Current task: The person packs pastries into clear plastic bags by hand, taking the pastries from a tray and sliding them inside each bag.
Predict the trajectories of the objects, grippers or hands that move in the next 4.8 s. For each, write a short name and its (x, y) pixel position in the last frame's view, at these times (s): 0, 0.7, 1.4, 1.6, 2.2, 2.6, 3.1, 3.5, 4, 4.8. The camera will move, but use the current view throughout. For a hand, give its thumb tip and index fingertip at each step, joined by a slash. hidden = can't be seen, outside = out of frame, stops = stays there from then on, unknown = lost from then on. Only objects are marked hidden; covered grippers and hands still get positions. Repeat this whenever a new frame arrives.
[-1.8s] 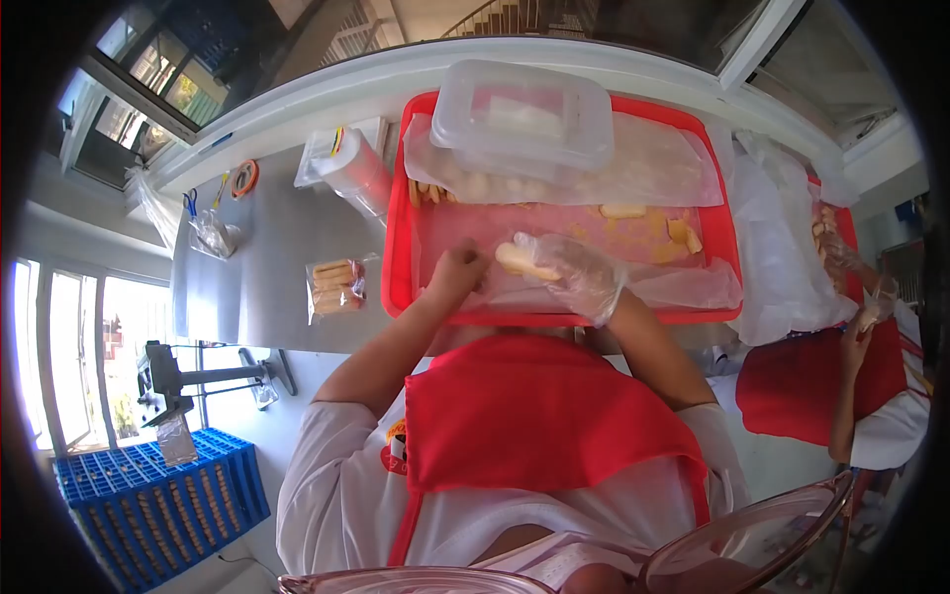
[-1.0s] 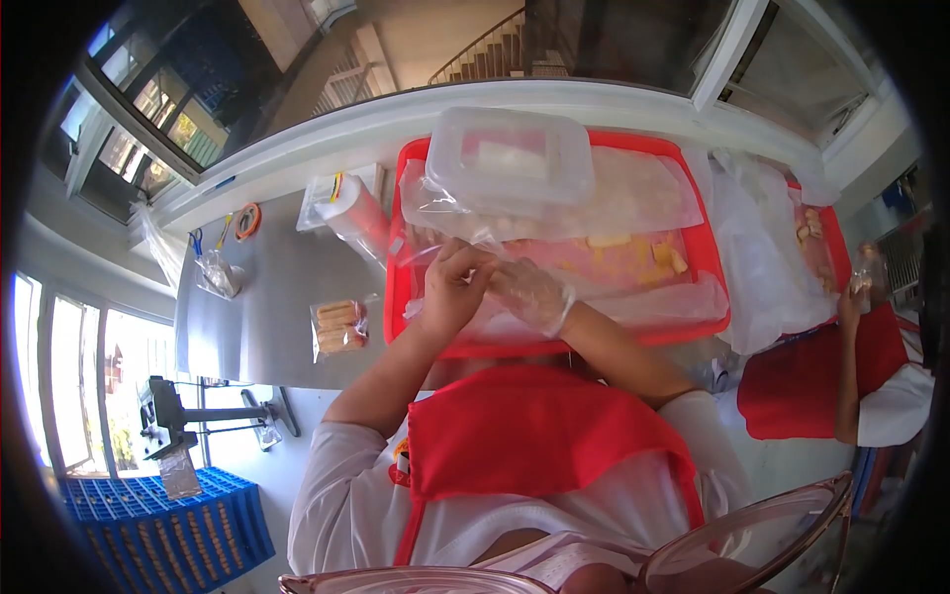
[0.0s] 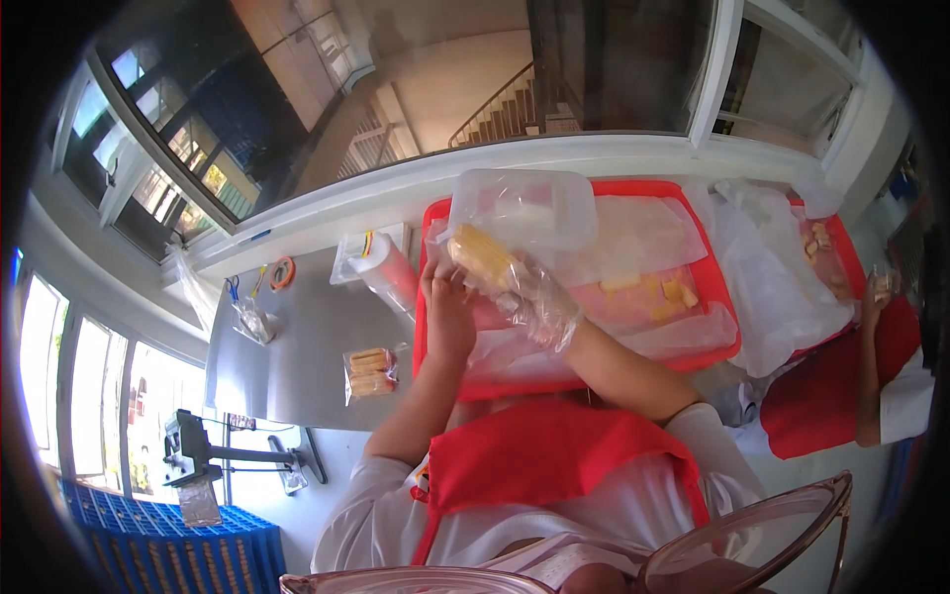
translucent lidded plastic container: (524, 209) (524, 209) (517, 216) (510, 209) (282, 317) (295, 317) stops
clear plastic bag: (490, 267) (498, 311) (421, 341) (378, 380) (223, 531) (151, 513) (262, 418) (375, 332) (429, 315) (430, 312)
bunch of finger pastries: (482, 257) (484, 303) (419, 351) (375, 382) (236, 522) (268, 473) (327, 393) (384, 323) (432, 321) (437, 322)
white parchment paper sheet: (612, 235) (612, 235) (612, 235) (612, 235) (612, 235) (612, 235) (612, 235) (558, 238) stops
left hand: (470, 301)/(466, 277) (470, 284)/(484, 278) (395, 339)/(421, 324) (341, 380)/(367, 359) (211, 531)/(215, 522) (191, 570)/(173, 568) (178, 493)/(176, 512) (347, 312)/(366, 293) (396, 316)/(417, 298) (403, 314)/(425, 297)
right hand: (514, 272)/(506, 257) (500, 323)/(496, 299) (570, 206)/(574, 203) (575, 192)/(571, 184) (286, 290)/(292, 290) (323, 334)/(323, 324) (576, 311)/(568, 310) (554, 249)/(548, 237) (566, 269)/(559, 248) (561, 268)/(556, 247)

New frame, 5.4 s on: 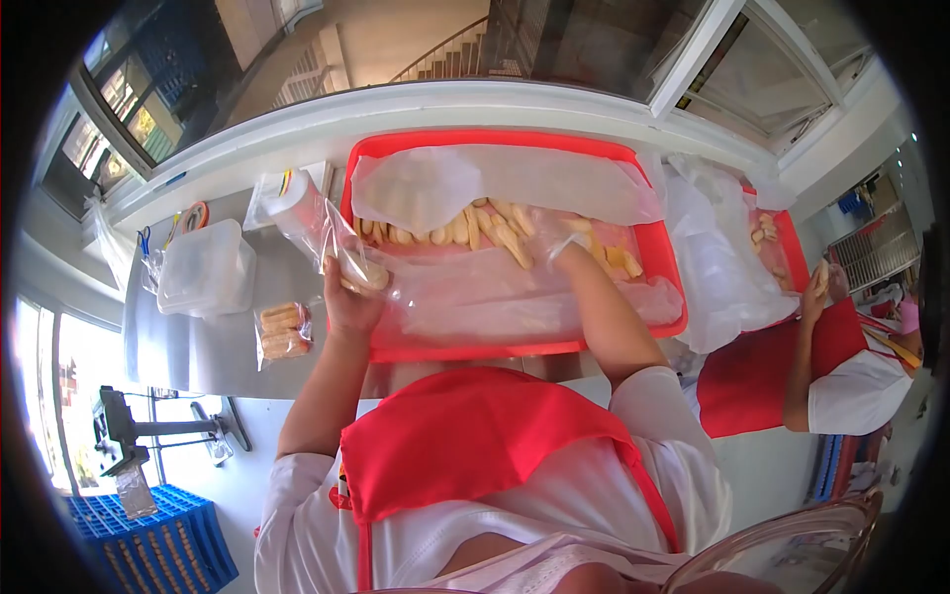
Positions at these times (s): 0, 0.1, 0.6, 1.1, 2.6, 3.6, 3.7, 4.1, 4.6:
clear plastic bag: (356, 261) (355, 261) (358, 262) (356, 266) (345, 228) (404, 228) (407, 229) (410, 236) (356, 262)
bunch of finger pastries: (362, 273) (360, 274) (363, 274) (363, 278) (358, 248) (404, 257) (404, 256) (407, 261) (354, 287)
bunch of finger pastries: hidden hidden (498, 222) (516, 236) (504, 218) (432, 217) (435, 219) (428, 225) (359, 241)
left hand: (325, 259)/(350, 242) (324, 259)/(348, 242) (324, 260)/(349, 241) (327, 263)/(348, 246) (318, 233)/(344, 211) (374, 239)/(400, 217) (376, 244)/(399, 220) (382, 243)/(406, 221) (325, 276)/(352, 250)
right hand: (512, 215)/(510, 186) (505, 235)/(498, 207) (512, 246)/(500, 218) (509, 243)/(505, 230) (518, 244)/(523, 202) (452, 248)/(454, 215) (454, 248)/(459, 212) (464, 245)/(451, 218) (390, 253)/(387, 226)

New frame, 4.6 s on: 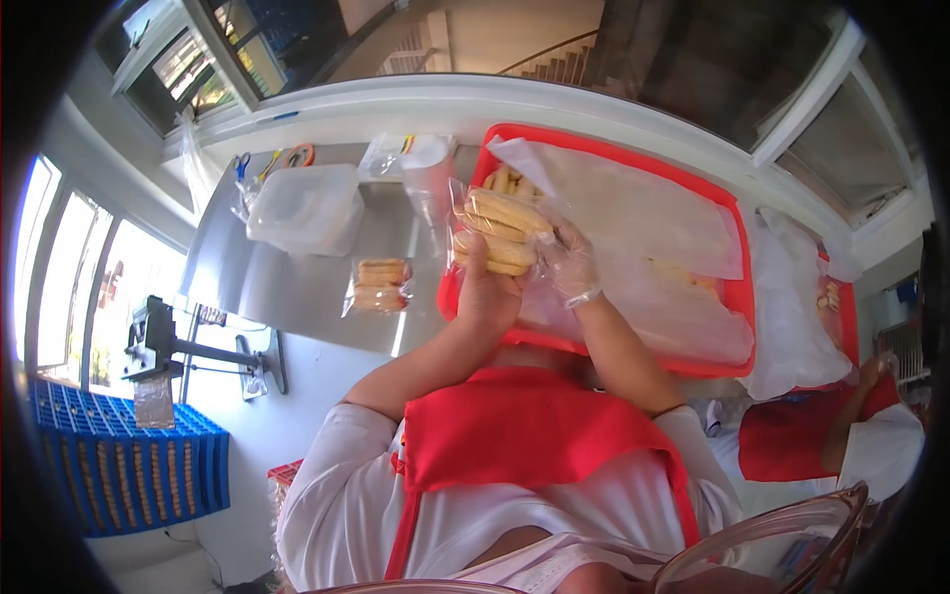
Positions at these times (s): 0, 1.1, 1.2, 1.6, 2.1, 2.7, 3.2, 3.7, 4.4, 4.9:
clear plastic bag: (499, 233) (277, 298) (291, 300) (305, 295) (291, 276) (323, 269) (324, 261) (350, 251) stops
clear plastic bag: hidden hidden hidden hidden hidden hidden hidden (395, 159) (405, 152) (410, 214)
left hand: (473, 238)/(498, 221) (325, 288)/(354, 281) (329, 290)/(362, 288) (348, 301)/(367, 287) (333, 276)/(352, 268) (360, 271)/(339, 245) (384, 279)/(379, 249) (436, 164)/(432, 156) (406, 137)/(408, 135) (401, 185)/(400, 184)
right hand: (536, 233)/(534, 208) (385, 290)/(376, 276) (392, 290)/(381, 276) (388, 287)/(385, 278) (381, 258)/(381, 269) (395, 265)/(409, 260) (436, 242)/(452, 232) (549, 303)/(553, 285) (548, 196)/(552, 172) (552, 177)/(556, 157)

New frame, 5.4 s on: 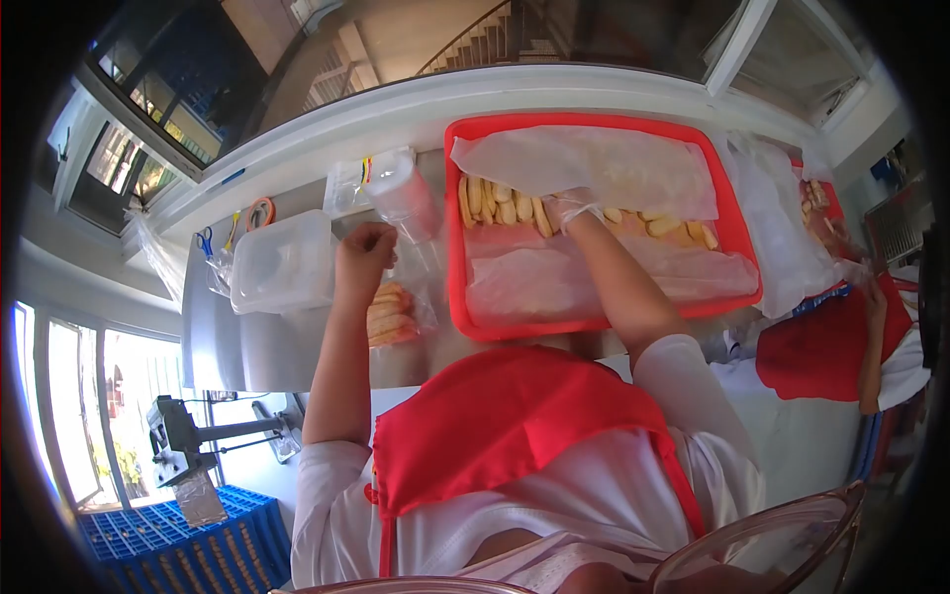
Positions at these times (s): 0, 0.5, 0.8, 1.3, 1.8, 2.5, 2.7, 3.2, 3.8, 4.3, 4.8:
clear plastic bag: (410, 255) (409, 264) (423, 283) (433, 275) (414, 280) (449, 246) (441, 248) (429, 254) (434, 244) (442, 243) (445, 236)
bunch of finger pastries: hidden (569, 213) (559, 216) (555, 225) (552, 233) (549, 239) (555, 223) (503, 269) (507, 241) (505, 252) (515, 245)
left hand: (391, 233)/(393, 234) (394, 272)/(389, 262) (419, 281)/(416, 260) (431, 264)/(430, 253) (399, 267)/(396, 255) (475, 259)/(471, 261) (471, 255)/(470, 260) (482, 272)/(482, 254) (465, 266)/(471, 256) (481, 273)/(482, 269) (471, 271)/(475, 263)
right hand: (532, 166)/(531, 148) (560, 173)/(554, 159) (554, 175)/(552, 164) (543, 198)/(545, 193) (547, 239)/(543, 220) (546, 252)/(547, 237) (546, 244)/(550, 227) (515, 272)/(509, 246) (505, 262)/(523, 235) (501, 276)/(522, 248) (516, 274)/(529, 239)

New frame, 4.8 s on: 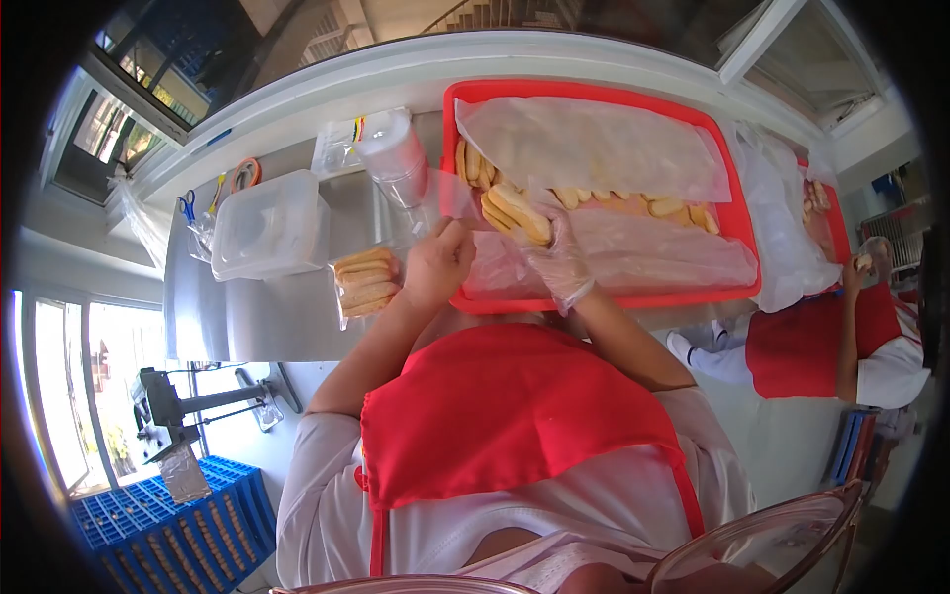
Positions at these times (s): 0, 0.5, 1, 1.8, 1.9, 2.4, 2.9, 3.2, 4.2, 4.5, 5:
clear plastic bag: (442, 200) (447, 208) (427, 205) (454, 201) (452, 204) (448, 201) (450, 207) (453, 211) (452, 186) (433, 204) (418, 203)
bunch of finger pastries: (517, 214) (505, 220) (509, 217) (530, 215) (528, 215) (528, 217) (527, 220) (552, 210) (493, 224) (487, 234) (437, 198)
left hand: (468, 239)/(473, 231) (489, 246)/(499, 232) (446, 237)/(439, 231) (505, 236)/(505, 226) (506, 236)/(505, 227) (492, 235)/(489, 230) (497, 238)/(500, 233) (481, 239)/(477, 228) (475, 218)/(486, 203) (468, 228)/(482, 216) (501, 249)/(520, 230)
right hand: (516, 245)/(532, 209) (500, 252)/(517, 213) (509, 245)/(528, 206) (533, 241)/(546, 211) (530, 240)/(544, 211) (529, 239)/(544, 213) (526, 241)/(543, 214) (555, 237)/(570, 205) (494, 251)/(493, 217) (476, 248)/(464, 220) (460, 237)/(452, 202)

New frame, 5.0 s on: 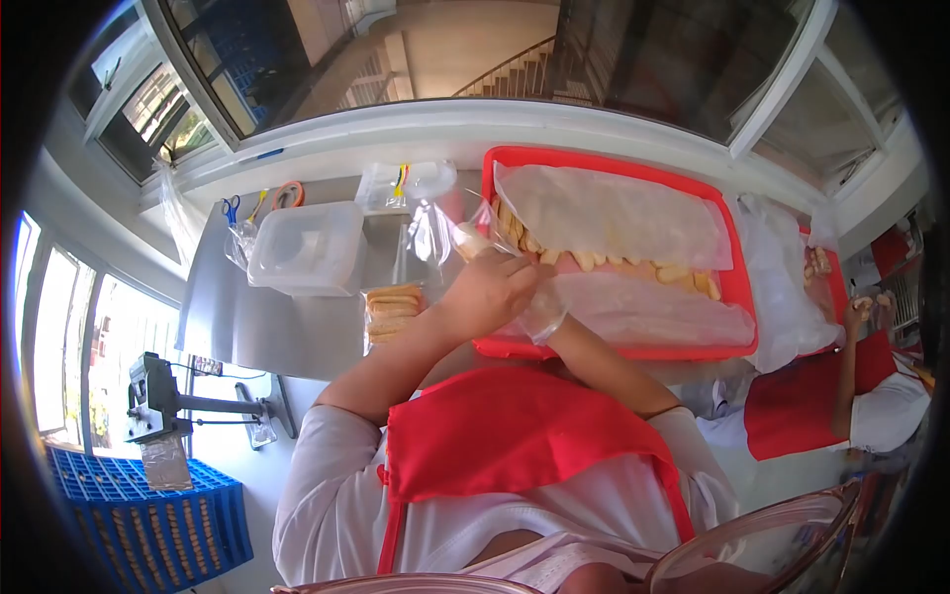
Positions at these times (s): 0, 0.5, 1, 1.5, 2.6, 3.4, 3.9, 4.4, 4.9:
clear plastic bag: (460, 245) (517, 261) (474, 284) (394, 262) (386, 256) (386, 255) (413, 242) (437, 244) (459, 243)
bunch of finger pastries: (473, 245) (497, 227) (462, 277) (387, 265) (380, 268) (384, 268) (420, 253) (437, 256) (450, 256)
bunch of finger pastries: hidden hidden hidden hidden hidden (600, 244) (506, 271) (515, 245) (498, 230)
left hand: (528, 290)/(546, 275) (526, 282)/(511, 247) (460, 267)/(465, 256) (354, 250)/(375, 232) (352, 256)/(370, 243) (353, 254)/(372, 240) (385, 232)/(402, 216) (420, 242)/(428, 223) (436, 241)/(453, 224)
right hand: (489, 282)/(486, 250) (525, 248)/(514, 222) (479, 307)/(476, 280) (587, 216)/(587, 202) (565, 241)/(569, 227) (595, 238)/(607, 219) (514, 293)/(514, 257) (514, 278)/(531, 242) (509, 264)/(516, 227)

